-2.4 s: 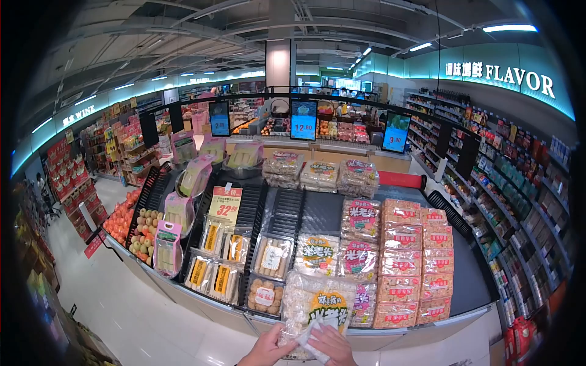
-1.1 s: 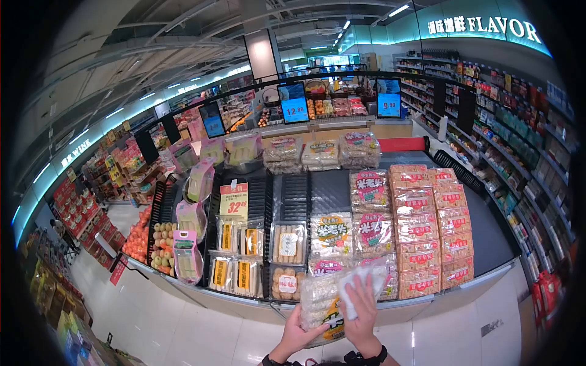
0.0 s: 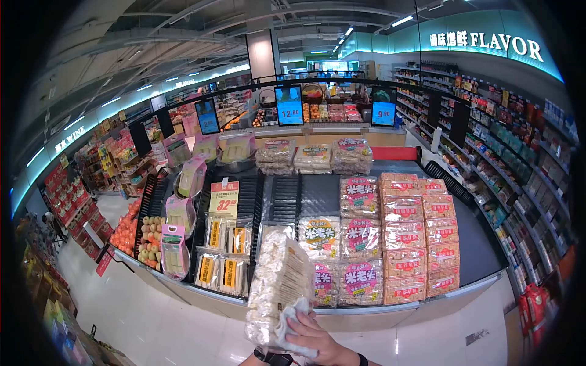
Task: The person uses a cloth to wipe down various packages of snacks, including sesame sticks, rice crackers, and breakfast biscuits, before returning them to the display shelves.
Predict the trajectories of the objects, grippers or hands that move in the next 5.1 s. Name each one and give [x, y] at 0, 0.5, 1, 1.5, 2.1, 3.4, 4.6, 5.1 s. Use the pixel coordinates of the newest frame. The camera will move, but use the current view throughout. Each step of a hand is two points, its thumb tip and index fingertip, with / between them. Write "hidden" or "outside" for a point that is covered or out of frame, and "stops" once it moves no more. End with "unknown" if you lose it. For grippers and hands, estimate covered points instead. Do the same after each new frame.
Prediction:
white cloth: [295, 328] [319, 297] [322, 309] [286, 343] [349, 300] [384, 271] [370, 282] [359, 290]
yellow-label rice cracker bag: [279, 288] [303, 306] [285, 303] [292, 298] [316, 301] [350, 269] [320, 232] [320, 232]
left hand: [288, 311]/[303, 306] [293, 320]/[301, 313] [291, 321]/[312, 317] [300, 305]/[319, 301] [311, 282]/[320, 278] [329, 256]/[317, 251] [370, 276]/[370, 263] [354, 285]/[351, 282]
right hand: [301, 350]/[288, 333] [311, 316]/[311, 295] [321, 319]/[319, 301] [301, 365]/[282, 354] [349, 317]/[344, 297] [384, 269]/[381, 267] [381, 275]/[375, 275] [368, 296]/[383, 280]

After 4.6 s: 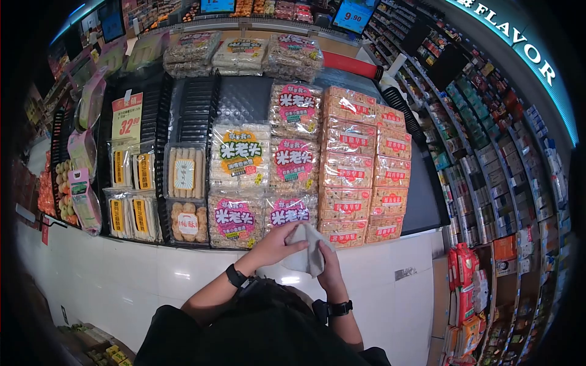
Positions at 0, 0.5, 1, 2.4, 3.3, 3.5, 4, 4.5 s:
white cloth: [305, 249] [291, 264] [288, 297] [285, 289] [278, 246] [278, 233] [292, 227] [297, 236]
left hand: [306, 245]/[305, 223] [284, 259]/[279, 251] [279, 281]/[279, 269] [281, 296]/[265, 259] [253, 243]/[249, 227] [237, 227]/[225, 203] [232, 220]/[227, 199] [237, 223]/[231, 199]
right hand: [321, 241]/[312, 234] [303, 273]/[322, 250] [294, 321]/[289, 310] [295, 292]/[293, 282] [280, 252]/[286, 236] [283, 240]/[285, 227] [300, 233]/[300, 222] [303, 245]/[304, 229]

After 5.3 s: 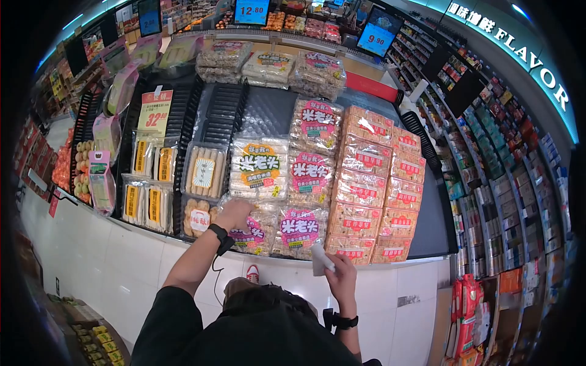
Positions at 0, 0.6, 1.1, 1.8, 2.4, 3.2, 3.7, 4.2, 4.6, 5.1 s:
white cloth: [321, 260] [289, 281] [301, 260] [274, 231] [259, 235] [231, 258] [304, 246] [242, 296] [320, 242] [275, 277]
pink-label wheat cracker bag: [249, 228] [267, 240] [272, 235] [281, 220] [276, 225] [245, 195] [246, 205] [259, 222] [266, 231] [219, 225]
left hand: [246, 233]/[248, 213] [257, 252]/[251, 223] [250, 227]/[215, 181] [252, 233]/[247, 210] [251, 242]/[246, 217] [205, 211]/[211, 199] [184, 222]/[202, 203] unknown
right hand: [327, 271]/[328, 255] [297, 282]/[295, 269] [306, 258]/[302, 250] [282, 252]/[271, 230] [260, 253]/[255, 226] [249, 269]/[228, 252] [322, 222]/[314, 208] [256, 306]/[236, 303] [304, 250]/[319, 221] [271, 298]/[256, 293]

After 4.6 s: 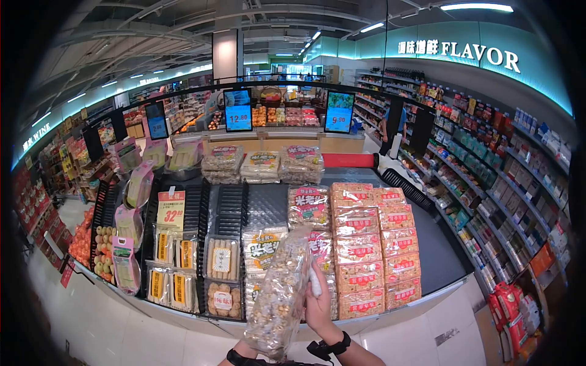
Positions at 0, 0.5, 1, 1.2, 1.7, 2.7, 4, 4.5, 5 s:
white cloth: [314, 280] [287, 312] [298, 296] [259, 329] [276, 311] [294, 293] [348, 296] [352, 302] [355, 304]
pink-label wheat cracker bag: [279, 291] [242, 293] [271, 312] [246, 294] [267, 303] [259, 270] [286, 265] stops
left hand: [253, 308]/[268, 301] [235, 327]/[249, 322] [253, 311]/[267, 305] [249, 318]/[263, 310] [243, 305]/[246, 297] [253, 289]/[242, 277] [283, 240]/[273, 222] [308, 279]/[309, 265] [318, 289]/[311, 280]
right hand: [304, 288]/[310, 266] [287, 331]/[274, 324] [294, 311]/[295, 291] [268, 344]/[250, 335] [281, 308]/[278, 295] [291, 289]/[293, 284] [352, 293]/[353, 288] [356, 299]/[358, 292] [358, 303]/[360, 296]

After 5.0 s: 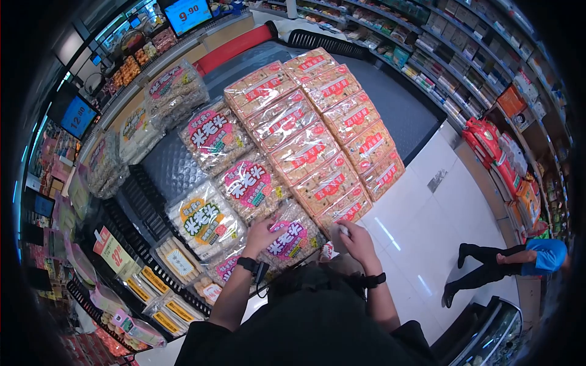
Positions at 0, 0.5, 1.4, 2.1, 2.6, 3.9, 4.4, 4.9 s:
white cloth: [339, 236] [342, 218] [297, 188] [280, 208] [241, 243] [275, 237] [244, 264] [293, 219]
pink-label wheat cracker bag: [288, 237] [290, 234] [255, 206] [245, 194] [224, 187] [236, 191] [221, 185] [276, 188]
left hand: [287, 234]/[273, 223] [290, 238]/[274, 218] [227, 217]/[221, 210] [207, 218]/[208, 208] [193, 217]/[194, 209] [234, 237]/[242, 223] [240, 234]/[246, 217] [262, 228]/[264, 208]
right hand: [342, 235]/[340, 222] [349, 211]/[352, 200] [300, 211]/[291, 189] [286, 226]/[271, 213] [248, 250]/[231, 241] [272, 256]/[258, 241] [261, 282]/[240, 276] [284, 235]/[279, 208]

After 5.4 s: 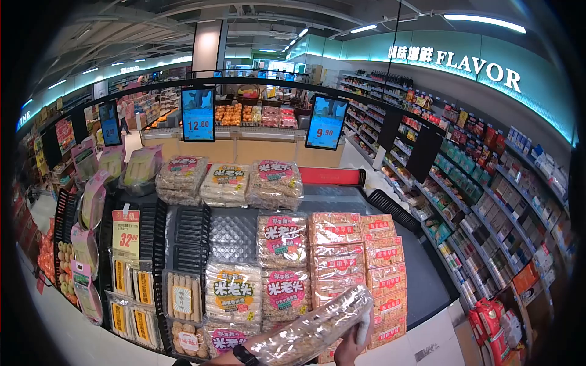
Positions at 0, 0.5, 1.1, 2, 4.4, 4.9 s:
white cloth: [363, 325] [344, 334] [328, 354] outside hidden hidden
pink-label wheat cracker bag: [307, 331] [299, 325] [291, 336] [280, 347] stops
orange breakfast biscuit pack: [348, 345] [348, 345] [348, 345] [348, 345] [356, 318] outside
left hand: [305, 333]/[310, 319] [293, 325]/[278, 293] [287, 333]/[294, 319] [296, 328]/[294, 321] [352, 335]/[322, 324] outside
right hand: [352, 323]/[370, 305] [342, 331]/[345, 321] [333, 351]/[332, 345] outside/[352, 364] [403, 301]/[404, 282] outside

